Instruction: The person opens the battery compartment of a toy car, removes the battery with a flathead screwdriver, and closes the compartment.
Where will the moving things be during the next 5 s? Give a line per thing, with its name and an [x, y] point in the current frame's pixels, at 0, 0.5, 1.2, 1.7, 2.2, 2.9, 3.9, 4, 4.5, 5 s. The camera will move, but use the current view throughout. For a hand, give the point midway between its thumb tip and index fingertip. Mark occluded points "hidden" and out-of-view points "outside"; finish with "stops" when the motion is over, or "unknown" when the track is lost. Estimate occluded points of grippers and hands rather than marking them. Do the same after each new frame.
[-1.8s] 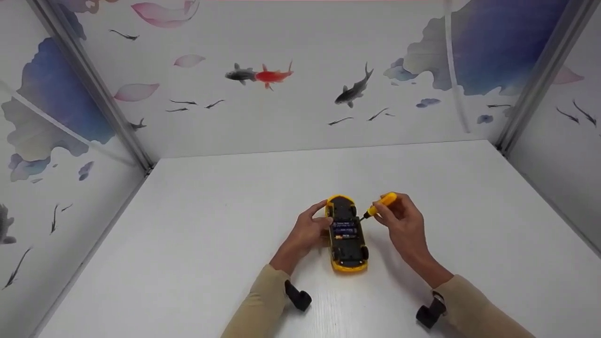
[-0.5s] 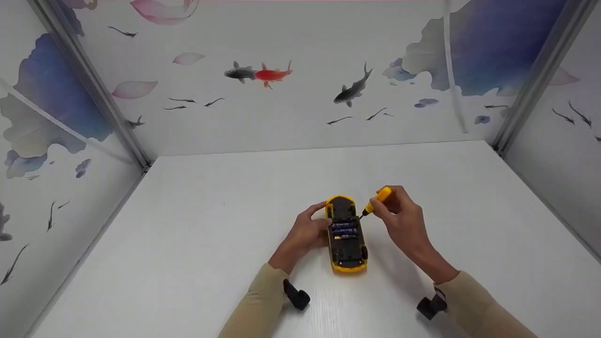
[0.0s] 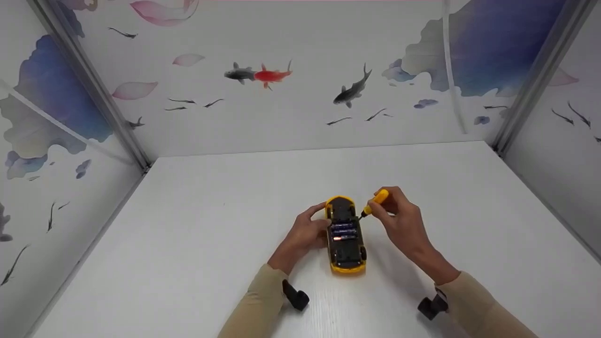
yellow-handled screwdriver: [372, 205] [375, 205] [386, 206] [388, 208] [388, 206] [379, 210] [392, 216] [392, 213] [384, 216] [383, 218]
right hand: [375, 200] [377, 201] [391, 200] [395, 200] [394, 200] [381, 205] [403, 208] [402, 206] [387, 210] [387, 212]

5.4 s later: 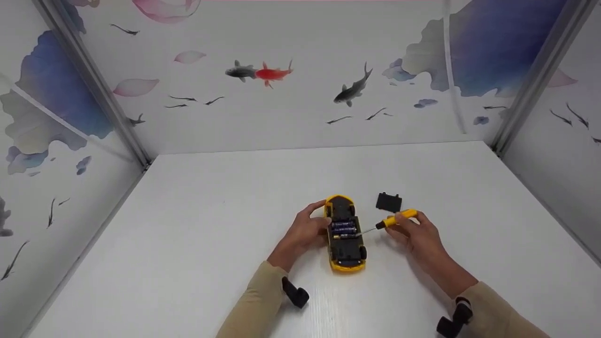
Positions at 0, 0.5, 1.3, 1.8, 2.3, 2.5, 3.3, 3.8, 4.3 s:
yellow-handled screwdriver: [391, 222] [376, 216] [391, 218] [400, 204] [418, 194] [422, 195] [429, 196] [435, 202] [431, 204]
right hand: [399, 213] [377, 213] [401, 209] [409, 190] [424, 182] [425, 183] [432, 186] [440, 195] [438, 192]

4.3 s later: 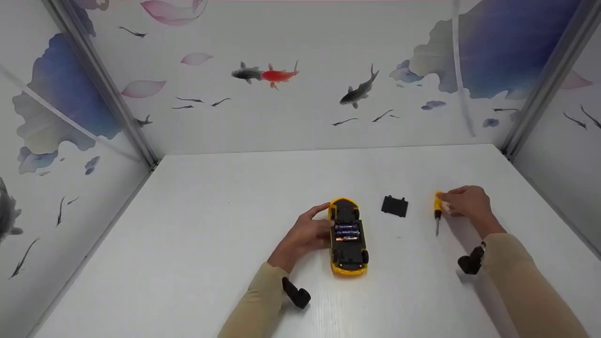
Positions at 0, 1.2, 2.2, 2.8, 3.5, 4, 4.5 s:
yellow toy car: [348, 237] [345, 234] [347, 228] [354, 207] [364, 202] [361, 207] [359, 212]
blue AA battery: [347, 227] [347, 227] [351, 220] [360, 202] [367, 198] [364, 203] [362, 208]
blue AA battery: [347, 232] [347, 232] [348, 224] [355, 205] [362, 199] [359, 204] [357, 209]
left hand: [337, 213] [337, 208] [338, 206] [329, 197] [332, 203] [331, 205] [332, 210]
right hand: [445, 195] [371, 198] [373, 198] [392, 191] [402, 199] [401, 209] [397, 213]

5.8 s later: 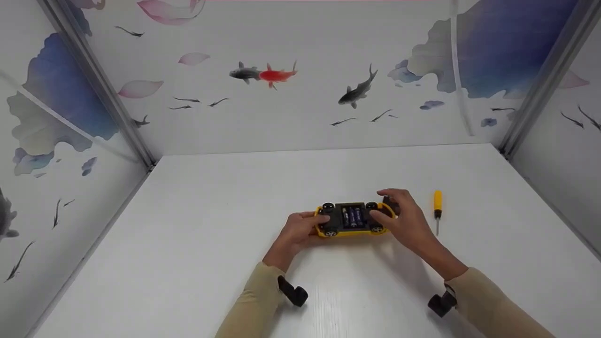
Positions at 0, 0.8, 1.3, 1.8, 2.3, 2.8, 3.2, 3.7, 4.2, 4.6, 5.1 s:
blue AA battery: [359, 216] [356, 220] [356, 219] [356, 220] [356, 221] [357, 222] [356, 222] [357, 223] [358, 223] [363, 219] [378, 218]
right hand: [378, 204] [361, 218] [360, 222] [358, 223] [360, 222] [360, 228] [358, 226] [359, 225] [360, 227] [365, 221] [378, 219]

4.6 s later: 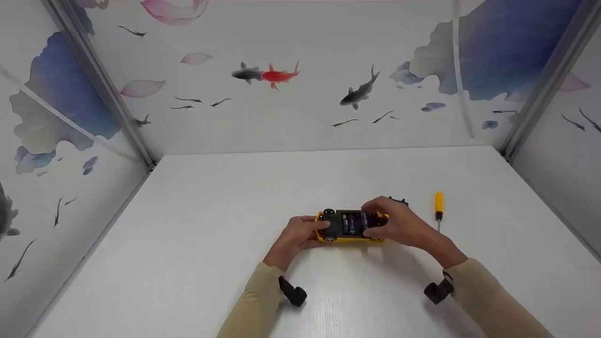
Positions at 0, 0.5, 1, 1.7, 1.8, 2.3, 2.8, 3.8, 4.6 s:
blue AA battery: [364, 221] [379, 219] [395, 216] [404, 223] [404, 223] [404, 227] [403, 225] hidden hidden
right hand: [366, 222] [379, 221] [395, 218] [404, 223] [403, 224] [403, 229] [402, 224] [367, 215] [354, 225]

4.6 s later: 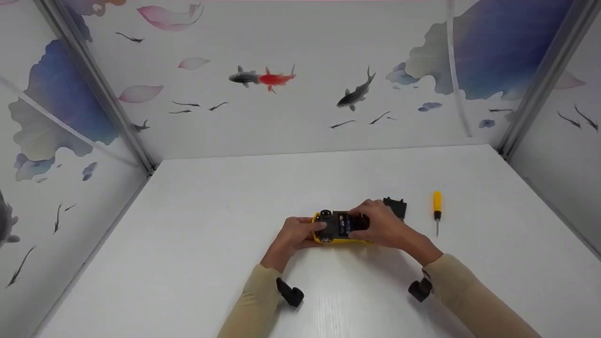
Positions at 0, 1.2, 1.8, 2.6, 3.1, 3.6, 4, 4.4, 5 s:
blue AA battery: [348, 224] [347, 224] [348, 225] [350, 227] [354, 231] [360, 224] [375, 221] [391, 216] [407, 219]
right hand: [353, 226] [351, 226] [351, 229] [353, 231] [356, 235] [362, 225] [375, 223] [391, 218] [407, 221]

